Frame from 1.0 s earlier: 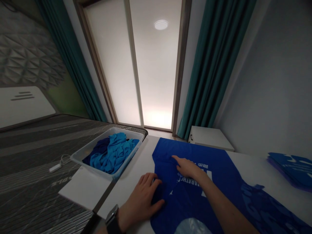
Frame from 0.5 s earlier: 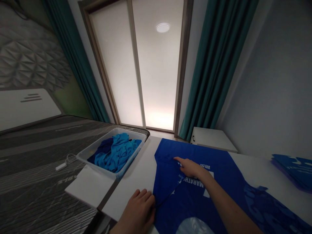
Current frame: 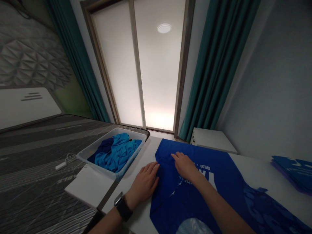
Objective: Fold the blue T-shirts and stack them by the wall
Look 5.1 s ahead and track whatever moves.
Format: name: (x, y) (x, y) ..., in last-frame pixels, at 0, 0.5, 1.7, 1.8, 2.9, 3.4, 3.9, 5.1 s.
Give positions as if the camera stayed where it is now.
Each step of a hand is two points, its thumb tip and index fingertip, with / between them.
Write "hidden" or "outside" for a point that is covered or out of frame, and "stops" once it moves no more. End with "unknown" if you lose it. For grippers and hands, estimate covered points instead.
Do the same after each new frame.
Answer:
left hand: (157, 177)/(161, 166) (161, 174)/(160, 161) (158, 173)/(160, 161) (158, 173)/(159, 161) (159, 173)/(159, 162) (160, 174)/(159, 162) (164, 179)/(165, 163) (156, 208)/(162, 184)
right hand: (176, 161)/(171, 155) (161, 173)/(161, 160) (163, 171)/(163, 159) (163, 170)/(163, 160) (161, 166)/(164, 155) (164, 167)/(166, 155) (171, 168)/(172, 157) (171, 168)/(172, 157)

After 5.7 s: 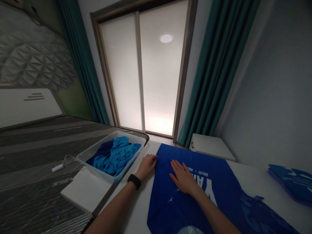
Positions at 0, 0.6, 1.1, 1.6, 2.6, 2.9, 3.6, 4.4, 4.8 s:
left hand: (155, 160)/(159, 159) (154, 162)/(157, 161) (157, 164)/(159, 164) (167, 180)/(167, 166) (167, 180)/(167, 165) (167, 181)/(167, 166) (163, 176)/(164, 163) (155, 215)/(163, 183) (154, 190)/(157, 172)

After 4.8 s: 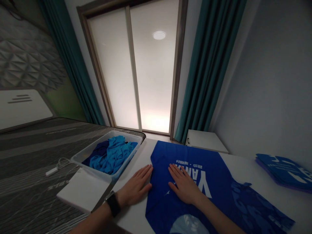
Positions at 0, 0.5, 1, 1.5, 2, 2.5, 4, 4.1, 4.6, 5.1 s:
right hand: (168, 182)/(167, 167) (168, 182)/(168, 167) (189, 182)/(187, 169) unknown

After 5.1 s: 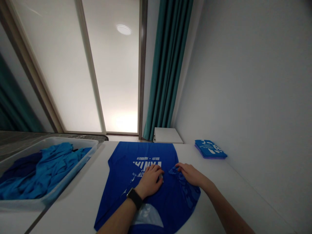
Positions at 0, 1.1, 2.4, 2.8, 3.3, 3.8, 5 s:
left hand: (161, 178)/(165, 174) (161, 178)/(165, 174) (165, 178)/(163, 177) (167, 186)/(168, 181) (166, 176)/(166, 178) (168, 185)/(169, 176) (167, 192)/(168, 183)
right hand: (180, 168)/(174, 167) (174, 177)/(167, 178) (173, 158)/(172, 158) (173, 159)/(171, 158) (175, 160)/(173, 156) (175, 161)/(172, 156) (162, 168)/(158, 169)

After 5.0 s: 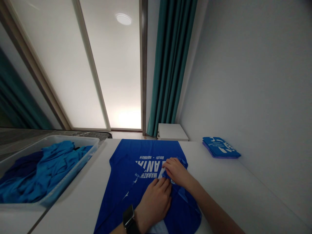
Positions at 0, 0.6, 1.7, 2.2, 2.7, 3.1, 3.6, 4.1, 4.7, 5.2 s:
left hand: (173, 197)/(174, 186) (174, 199)/(175, 185) (173, 199)/(171, 181) (172, 197)/(172, 182) (172, 197)/(172, 181) (171, 197)/(173, 182) (157, 164)/(157, 168) (162, 169)/(160, 172) (158, 170)/(157, 172) (157, 170)/(157, 172)
right hand: (167, 168)/(163, 169) (174, 174)/(169, 174) (166, 167)/(163, 165) (185, 160)/(182, 162) (183, 159)/(183, 162) (185, 162)/(185, 163) (184, 161)/(184, 163) (185, 159)/(184, 162) (185, 160)/(185, 162) (183, 162)/(184, 162)

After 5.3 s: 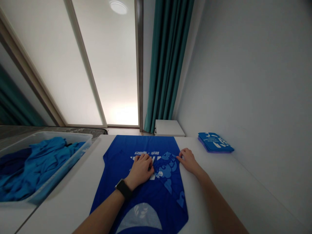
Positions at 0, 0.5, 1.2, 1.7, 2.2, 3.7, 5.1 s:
left hand: (151, 166)/(151, 168) (152, 163)/(152, 166) (154, 166)/(154, 164) (153, 166)/(152, 167) (137, 149)/(140, 151) (151, 164)/(150, 167) (165, 151)/(167, 151)
right hand: (177, 157)/(179, 158) (183, 152)/(179, 155) (177, 157)/(178, 158) (178, 156)/(178, 158) (173, 156)/(173, 154) (178, 152)/(175, 151) (180, 154)/(177, 156)

